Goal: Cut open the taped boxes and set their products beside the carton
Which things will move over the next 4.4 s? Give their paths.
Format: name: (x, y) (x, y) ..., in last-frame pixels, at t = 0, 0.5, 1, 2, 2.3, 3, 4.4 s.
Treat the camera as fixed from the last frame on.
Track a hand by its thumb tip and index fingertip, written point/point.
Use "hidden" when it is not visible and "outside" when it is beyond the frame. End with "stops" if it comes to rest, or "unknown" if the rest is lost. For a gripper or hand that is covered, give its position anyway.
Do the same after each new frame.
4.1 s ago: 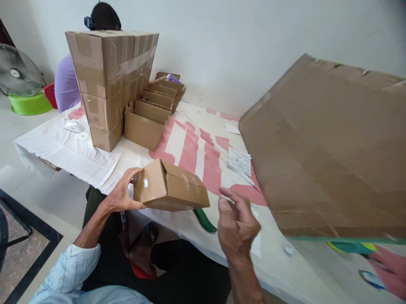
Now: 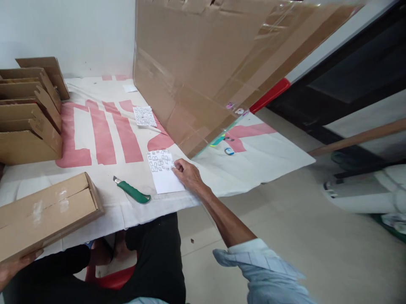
small brown cardboard box: hidden hidden (60, 215) (58, 229) (56, 233) (56, 234) (59, 229)
green utility knife: (132, 190) (132, 190) (132, 190) (122, 186) (93, 202) (60, 215) hidden
right hand: (174, 169)/(174, 168) (173, 171)/(172, 172) (177, 172)/(175, 170) (122, 196)/(122, 194) (90, 214)/(93, 207) (45, 230)/(50, 225) unknown

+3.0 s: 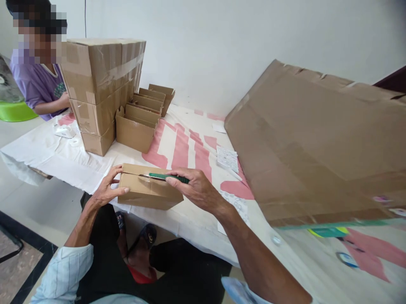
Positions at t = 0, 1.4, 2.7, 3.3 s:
left hand: (128, 189)/(127, 172) (128, 187)/(127, 172) (129, 190)/(127, 161) (133, 187)/(130, 164)

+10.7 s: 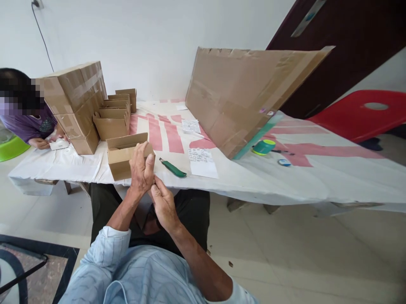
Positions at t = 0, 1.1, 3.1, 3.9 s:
left hand: (151, 157)/(150, 143) (168, 179)/(170, 187) (118, 168)/(114, 148) (107, 152)/(111, 147)
right hand: (154, 184)/(146, 174) (166, 184)/(159, 195) (231, 164)/(229, 166) (143, 159)/(140, 150)

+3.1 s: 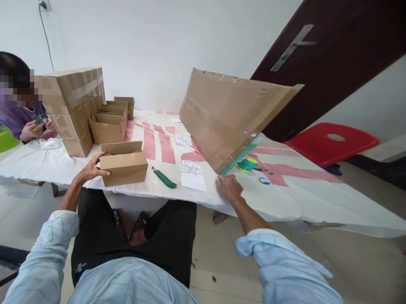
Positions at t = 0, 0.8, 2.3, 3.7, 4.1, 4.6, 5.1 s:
small brown cardboard box: (124, 165) (123, 167) (126, 169) (126, 171) (127, 172) (127, 171) (131, 172)
left hand: (110, 174)/(108, 153) (100, 156)/(105, 152) (110, 176)/(105, 152) (110, 179)/(106, 152) (111, 182)/(108, 153) (110, 181)/(108, 154) (115, 181)/(113, 154)
right hand: (219, 179)/(217, 180) (136, 166)/(133, 157) (144, 157)/(141, 153) (134, 171)/(130, 167) (135, 174)/(130, 169) (130, 174)/(128, 167) (135, 174)/(127, 169)

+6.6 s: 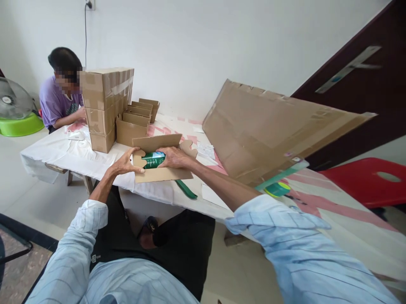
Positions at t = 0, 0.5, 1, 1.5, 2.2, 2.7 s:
green product box: (155, 160) (158, 156) (161, 152) (160, 159) (159, 159) (167, 137)
left hand: (144, 173)/(141, 148) (145, 170)/(144, 148) (147, 168)/(145, 146) (143, 173)/(143, 147) (139, 153)/(140, 153) (150, 145)/(148, 134)
right hand: (157, 168)/(154, 153) (161, 163)/(159, 149) (167, 159)/(163, 144) (165, 165)/(162, 152) (167, 167)/(162, 152) (179, 146)/(171, 125)

